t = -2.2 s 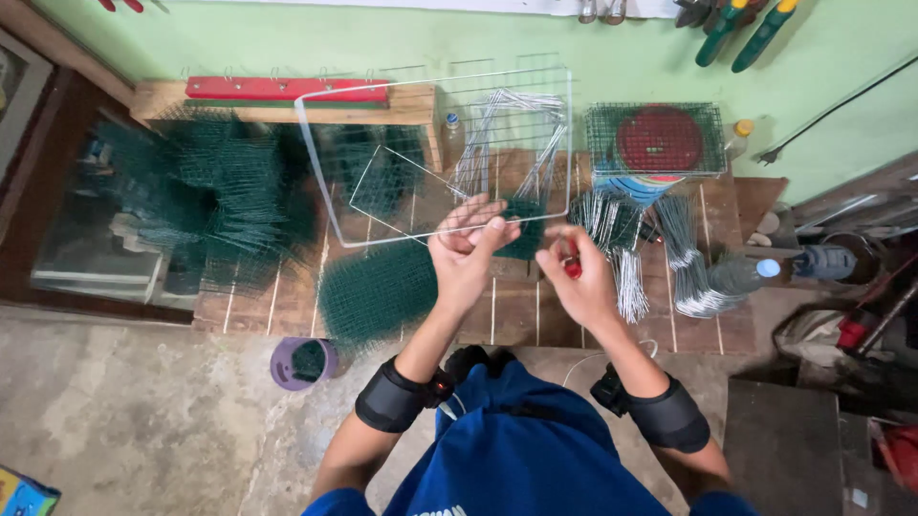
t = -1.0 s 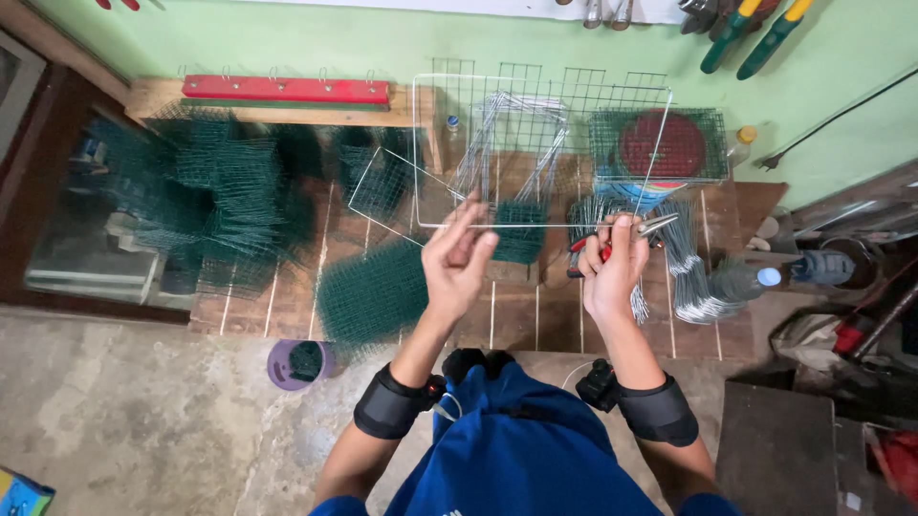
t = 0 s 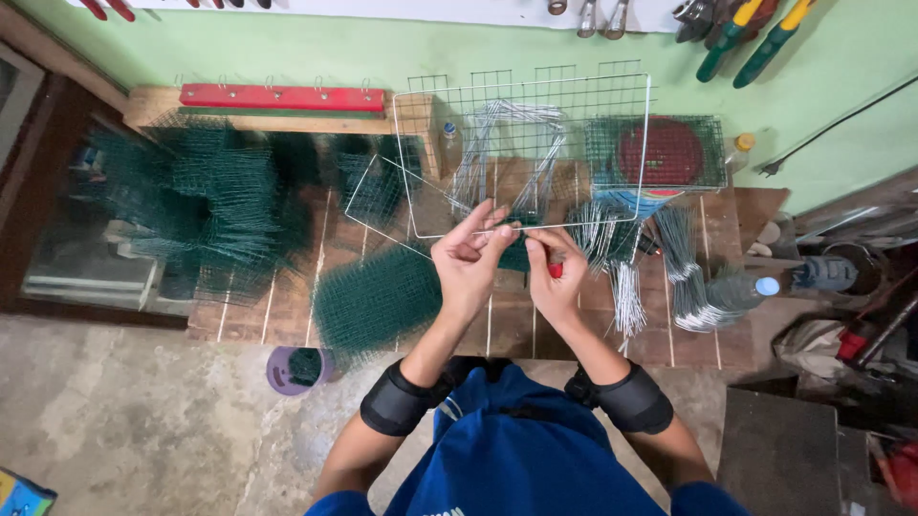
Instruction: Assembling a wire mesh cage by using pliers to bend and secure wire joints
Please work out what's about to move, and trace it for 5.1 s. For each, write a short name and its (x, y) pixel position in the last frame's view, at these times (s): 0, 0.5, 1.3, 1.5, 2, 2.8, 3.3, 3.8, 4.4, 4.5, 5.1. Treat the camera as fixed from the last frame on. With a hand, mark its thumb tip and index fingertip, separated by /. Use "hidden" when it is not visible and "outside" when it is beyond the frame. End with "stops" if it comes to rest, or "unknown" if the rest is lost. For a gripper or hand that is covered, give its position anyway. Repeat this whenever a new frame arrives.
green mesh panel with silver wire frame: (524, 155) (553, 158) (561, 181) (558, 186) (469, 141) (463, 136) (492, 146) (499, 147) (490, 153) (486, 153) (466, 150)
red-handled needle-nose pliers: (555, 264) (572, 269) (573, 257) (568, 252) (497, 236) (483, 237) (499, 237) (525, 235) (502, 239) (499, 239) (486, 245)
left hand: (505, 233)/(492, 200) (526, 239)/(518, 213) (527, 251)/(524, 232) (522, 250)/(522, 231) (467, 221)/(461, 201) (454, 221)/(455, 202) (471, 223)/(473, 202) (465, 223)/(465, 195) (454, 227)/(455, 201) (452, 230)/(453, 203) (449, 236)/(447, 213)
right hand: (531, 239)/(528, 231) (548, 245)/(549, 241) (553, 244)/(547, 244) (548, 240)/(541, 245) (494, 236)/(489, 232) (480, 235)/(474, 230) (494, 234)/(490, 229) (509, 233)/(524, 219) (485, 236)/(501, 229) (485, 237)/(499, 232) (480, 245)/(476, 235)

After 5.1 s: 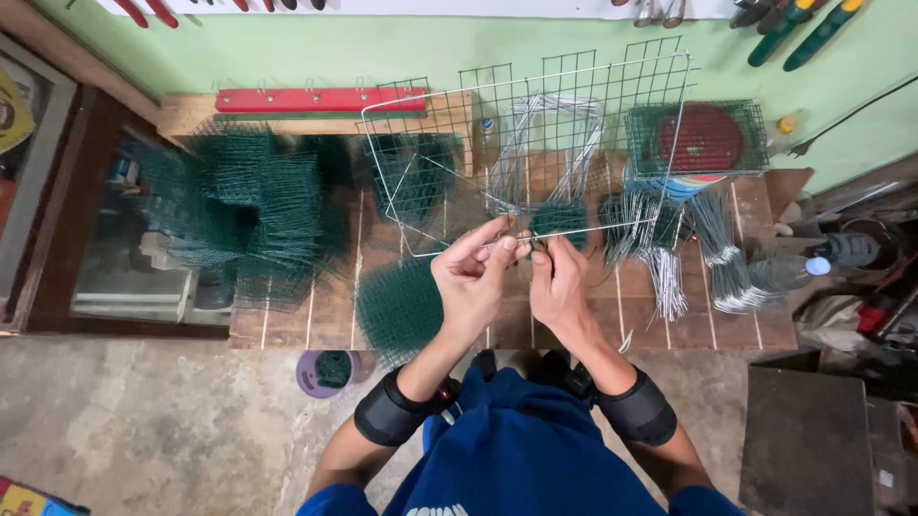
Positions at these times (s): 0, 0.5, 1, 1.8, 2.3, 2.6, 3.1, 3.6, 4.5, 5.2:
green mesh panel with silver wire frame: (524, 155) (522, 157) (551, 163) (564, 159) (571, 156) (589, 159) (607, 157) (579, 129) (562, 132) (579, 144)
red-handled needle-nose pliers: (542, 249) (535, 245) (579, 250) (601, 245) (562, 265) (568, 265) (583, 258) (538, 269) (522, 252) (540, 245)
left hand: (509, 242)/(505, 218) (506, 239)/(502, 216) (513, 240)/(508, 206) (496, 243)/(500, 216) (507, 244)/(510, 214) (510, 246)/(513, 217) (527, 247)/(532, 220) (510, 238)/(510, 212) (495, 239)/(494, 215) (502, 243)/(501, 213)
right hand: (538, 249)/(531, 239) (531, 247)/(524, 244) (582, 230)/(567, 221) (609, 222)/(591, 214) (529, 252)/(553, 235) (531, 251)/(547, 240) (549, 246)/(571, 241) (545, 268)/(533, 246) (522, 251)/(507, 245) (530, 250)/(536, 227)

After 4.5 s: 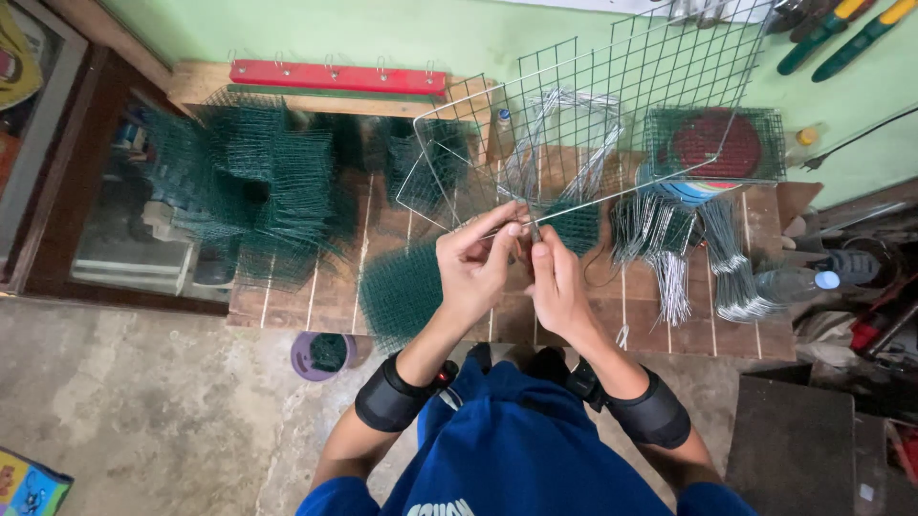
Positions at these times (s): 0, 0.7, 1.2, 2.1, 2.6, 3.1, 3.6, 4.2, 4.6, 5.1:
green mesh panel with silver wire frame: (591, 122) (607, 136) (617, 141) (583, 126) (605, 142) (555, 118) (576, 145) (526, 170) (523, 193) (514, 190)
red-handled needle-nose pliers: (539, 244) (558, 237) (560, 235) (540, 245) (538, 247) (558, 253) (552, 254) (646, 252) (649, 235) (638, 235)
left hand: (514, 228)/(515, 204) (520, 233)/(521, 202) (522, 238)/(524, 207) (513, 235)/(513, 209) (516, 235)/(520, 215) (502, 221)/(498, 190) (507, 228)/(503, 192) (458, 234)/(440, 189) (446, 246)/(435, 201) (432, 235)/(401, 185)
right hand: (540, 243)/(523, 235) (547, 242)/(555, 219) (547, 239)/(558, 217) (536, 241)/(531, 238) (536, 247)/(531, 248) (538, 248)/(552, 230) (532, 254)/(545, 234) (653, 228)/(637, 221) (642, 221)/(629, 219) (620, 229)/(611, 227)

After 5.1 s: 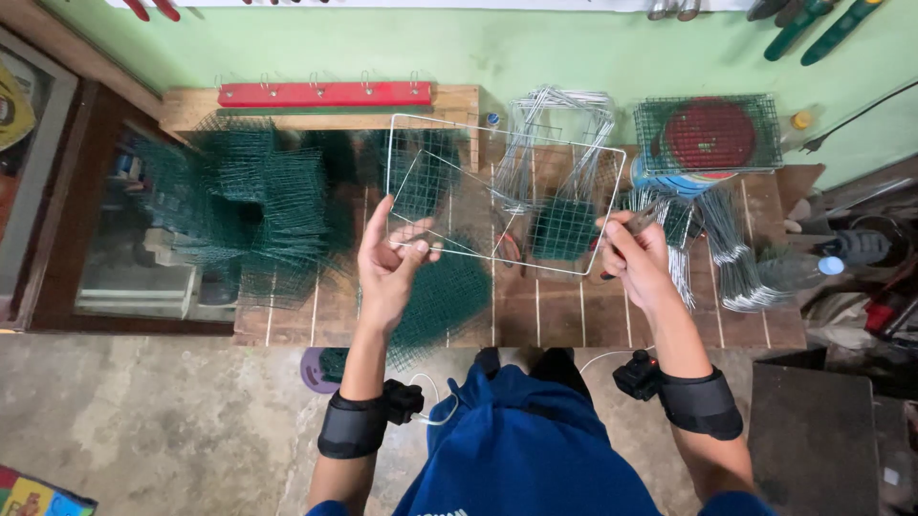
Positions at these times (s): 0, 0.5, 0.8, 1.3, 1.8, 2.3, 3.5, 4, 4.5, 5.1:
green mesh panel with silver wire frame: (502, 195) (501, 192) (504, 193) (496, 134) (530, 118) (527, 117) (497, 114) (496, 116) stops
red-handled needle-nose pliers: (630, 232) (638, 207) (642, 211) (633, 214) (618, 244) (605, 240) (574, 239) stops
left hand: (423, 245)/(389, 197) (423, 245)/(391, 196) (423, 243)/(391, 194) (447, 230)/(365, 181) (518, 255)/(513, 196) (490, 251)/(487, 191) (518, 256)/(511, 217) (515, 258)/(513, 216) (514, 255)/(508, 215) (514, 244)/(508, 220)
right hand: (611, 227)/(602, 226) (615, 191)/(611, 197) (619, 194)/(610, 198) (629, 189)/(629, 192) (602, 231)/(611, 224) (582, 236)/(584, 217) (542, 240)/(544, 221) stops

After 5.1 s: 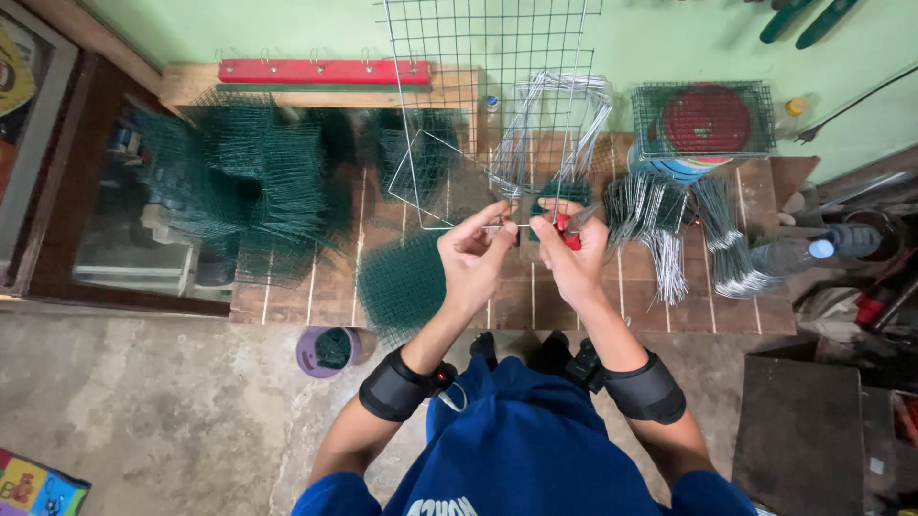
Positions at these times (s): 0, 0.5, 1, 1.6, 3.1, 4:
green mesh panel with silver wire frame: (489, 97) (469, 91) (487, 94) (500, 102) (480, 108) (506, 83)
red-handled needle-nose pliers: (571, 226) (544, 247) (528, 238) (555, 232) (528, 239) (582, 224)
left hand: (511, 228)/(506, 203) (500, 220)/(497, 185) (512, 224)/(510, 191) (510, 229)/(507, 192) (509, 228)/(506, 197) (505, 230)/(496, 190)
right hand: (538, 222)/(542, 206) (546, 245)/(532, 231) (530, 234)/(515, 223) (532, 234)/(549, 214) (522, 238)/(522, 234) (563, 211)/(555, 219)

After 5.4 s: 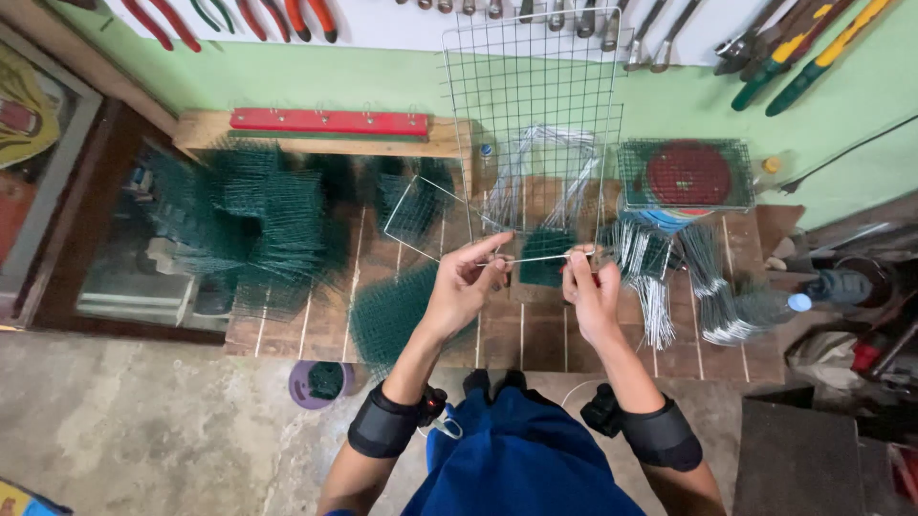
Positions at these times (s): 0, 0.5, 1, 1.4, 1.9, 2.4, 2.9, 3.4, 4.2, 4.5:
green mesh panel with silver wire frame: (534, 140) (552, 146) (546, 147) (556, 147) (619, 150) (554, 146) (556, 152) (508, 122) (580, 143) (537, 146)
red-handled needle-nose pliers: (592, 264) (612, 268) (591, 271) (599, 269) (598, 271) (605, 265) (605, 259) (555, 266) (552, 267) (579, 269)
left hand: (504, 264)/(510, 235) (519, 266)/(525, 231) (530, 266)/(532, 228) (540, 268)/(542, 232) (552, 268)/(567, 243) (557, 266)/(559, 231) (559, 264)/(569, 238) (539, 260)/(537, 226) (534, 257)/(547, 232) (536, 268)/(534, 230)
right hand: (578, 254)/(570, 263) (594, 254)/(587, 260) (545, 274)/(584, 238) (552, 272)/(599, 239) (570, 265)/(574, 267) (573, 266)/(584, 264) (573, 261)/(586, 265) (557, 268)/(544, 265) (558, 265)/(549, 292) (556, 273)/(571, 254)

